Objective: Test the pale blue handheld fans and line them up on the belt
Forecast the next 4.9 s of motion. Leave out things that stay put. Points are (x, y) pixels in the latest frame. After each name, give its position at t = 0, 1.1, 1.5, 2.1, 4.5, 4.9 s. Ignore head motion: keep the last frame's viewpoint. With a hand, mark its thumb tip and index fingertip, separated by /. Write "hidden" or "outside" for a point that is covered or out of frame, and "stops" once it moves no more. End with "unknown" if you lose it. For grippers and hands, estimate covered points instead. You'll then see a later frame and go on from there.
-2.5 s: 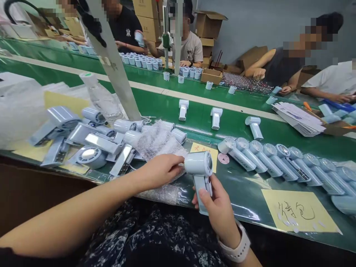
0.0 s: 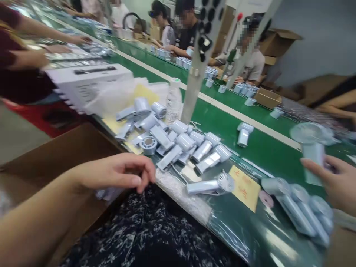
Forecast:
pale blue handheld fan: hidden (187, 155) (198, 142) (210, 156) (223, 177) (218, 178)
pale blue handheld fan: hidden (184, 141) (196, 133) (208, 148) (216, 178) (221, 190)
white charging cable: (179, 177) (214, 188) (208, 198) (204, 199) hidden hidden
left hand: (151, 186)/(158, 184) (186, 155)/(203, 154) (188, 137)/(205, 144) (204, 147)/(215, 162) (225, 201)/(232, 184) (229, 200)/(224, 187)

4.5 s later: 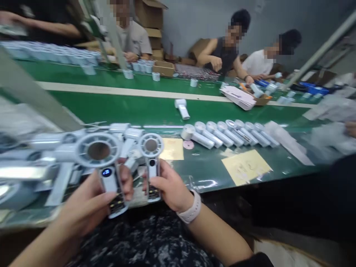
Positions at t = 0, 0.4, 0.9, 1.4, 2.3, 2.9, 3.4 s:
pale blue handheld fan: (106, 169) (95, 176) (95, 182) (101, 172) (111, 178) (123, 177) (127, 180)
pale blue handheld fan: (152, 165) (142, 173) (145, 174) (148, 173) (147, 174) (161, 171) (165, 175)
left hand: (112, 191)/(122, 167) (106, 189)/(115, 176) (102, 194)/(116, 185) (112, 181)/(114, 172) (100, 188)/(115, 171) (121, 185)/(132, 163) (121, 190)/(129, 169)
right hand: (142, 181)/(149, 170) (134, 186)/(136, 180) (140, 179)/(138, 179) (145, 176)/(140, 179) (154, 166)/(143, 168) (167, 162)/(157, 166) (166, 160)/(161, 160)

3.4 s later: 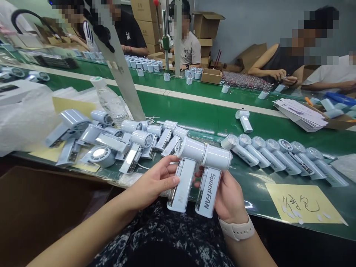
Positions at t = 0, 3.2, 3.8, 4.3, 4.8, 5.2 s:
pale blue handheld fan: (211, 177) (335, 190) hidden hidden hidden hidden
pale blue handheld fan: hidden hidden (153, 150) (139, 155) (84, 169) (95, 165)
pale blue handheld fan: (244, 120) (244, 120) (233, 110) (156, 146) (113, 153) (119, 148)
white charging cable: hidden (185, 165) (185, 165) (177, 173) (152, 205) (144, 206)
right hand: (215, 163)/(208, 161) (354, 193)/(354, 173) (235, 113)/(234, 116) (182, 166)/(184, 177) (140, 205)/(143, 208) (138, 194)/(141, 209)

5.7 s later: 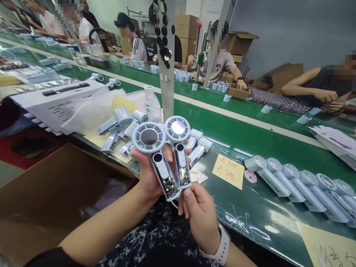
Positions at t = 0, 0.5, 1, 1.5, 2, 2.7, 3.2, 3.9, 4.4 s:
pale blue handheld fan: (157, 157) (165, 148) (189, 158) (189, 163) (188, 163) (186, 158) (190, 162) (195, 171) (196, 170)
pale blue handheld fan: (179, 148) (181, 142) (216, 171) (215, 173) (216, 175) (219, 176) (219, 175) (216, 179) (224, 184)
white charging cable: (175, 205) (186, 197) hidden hidden hidden hidden hidden hidden hidden
left hand: (135, 149)/(170, 162) (161, 151)/(179, 152) (196, 167)/(198, 158) (199, 181)/(199, 165) (198, 181)/(199, 166) (194, 170)/(194, 162) (197, 169)/(193, 165) (202, 182)/(199, 165) (197, 168)/(199, 170)
right hand: (185, 186)/(182, 204) (200, 181)/(196, 185) (219, 178)/(212, 170) (217, 184)/(209, 173) (217, 186)/(210, 172) (219, 183)/(212, 173) (221, 177)/(212, 174) (226, 175)/(215, 174) (235, 177)/(224, 179)

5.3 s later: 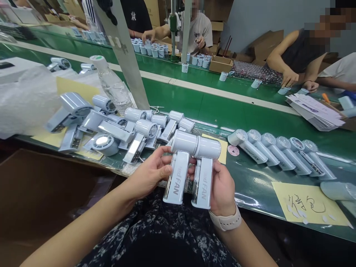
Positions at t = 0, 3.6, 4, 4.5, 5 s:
pale blue handheld fan: (179, 163) (307, 193) stops
pale blue handheld fan: (205, 169) outside stops
pale blue handheld fan: (108, 127) (107, 123) (70, 113) (154, 168) (136, 145)
pale blue handheld fan: (139, 138) (139, 138) (137, 138) (173, 166) (155, 139)
white charging cable: hidden (168, 176) (168, 176) (174, 179) (180, 182)
left hand: (178, 166)/(177, 153) (113, 116)/(107, 117) (18, 97)/(68, 99) (138, 148)/(170, 157) (99, 137)/(147, 143)
right hand: (209, 160)/(200, 155) (276, 162)/(279, 152) (143, 135)/(152, 119) (172, 153)/(179, 141) (186, 156)/(185, 158)

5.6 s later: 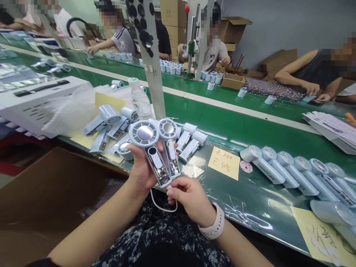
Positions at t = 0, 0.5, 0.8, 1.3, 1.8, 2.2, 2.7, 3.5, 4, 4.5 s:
pale blue handheld fan: (151, 150) (151, 152) (145, 151) (146, 157) (147, 154) (174, 155) (176, 155) (173, 159) (176, 162) (176, 161)
pale blue handheld fan: (170, 143) (167, 144) (165, 144) (167, 148) (169, 143) (213, 163) (206, 165) (204, 170) (201, 171) (208, 168)
white charging cable: (162, 208) (159, 206) (167, 201) (165, 204) (181, 179) hidden hidden hidden hidden hidden
left hand: (131, 141)/(161, 151) (131, 149)/(163, 156) (127, 144)/(159, 154) (122, 153)/(158, 161) (128, 152)/(162, 151) (175, 161)/(184, 158) (186, 171)/(185, 160) (182, 169)/(184, 160) (183, 171)/(185, 168) (185, 167)/(178, 157)
right hand: (164, 191)/(167, 193) (165, 186)/(169, 198) (168, 191)/(171, 202) (175, 184)/(176, 199) (188, 176)/(188, 190) (200, 181)/(201, 165) (201, 175)/(201, 166) (202, 176)/(197, 174) (201, 177)/(195, 172) (212, 169)/(204, 170)

